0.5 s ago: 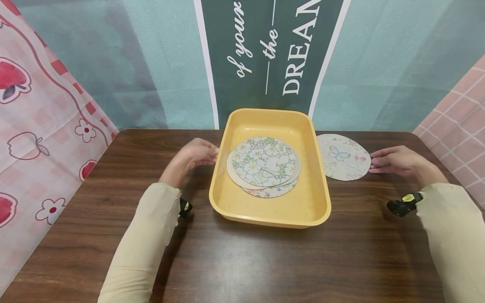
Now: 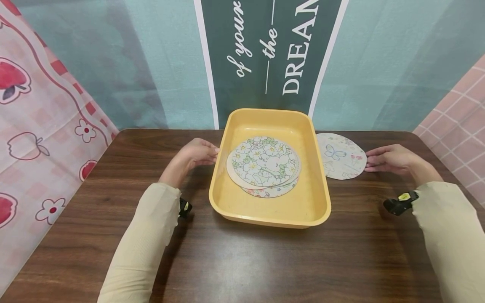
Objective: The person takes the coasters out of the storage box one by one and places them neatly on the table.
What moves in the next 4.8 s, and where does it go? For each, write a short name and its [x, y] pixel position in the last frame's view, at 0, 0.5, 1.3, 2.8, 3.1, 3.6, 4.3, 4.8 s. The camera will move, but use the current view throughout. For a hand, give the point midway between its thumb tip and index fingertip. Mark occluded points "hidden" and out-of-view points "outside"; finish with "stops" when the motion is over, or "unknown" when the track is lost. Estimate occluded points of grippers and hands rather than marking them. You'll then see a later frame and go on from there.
right hand: [374, 160] [378, 155] [371, 145] [349, 117] [341, 114] [327, 114] [306, 123] [298, 131]

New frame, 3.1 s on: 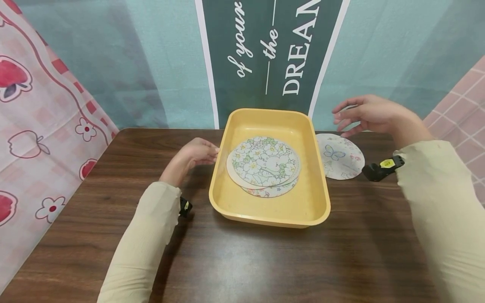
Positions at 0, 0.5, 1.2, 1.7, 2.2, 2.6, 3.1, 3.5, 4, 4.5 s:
right hand: [340, 115] [326, 115] [306, 123] [297, 131] [292, 136] [291, 136] stops

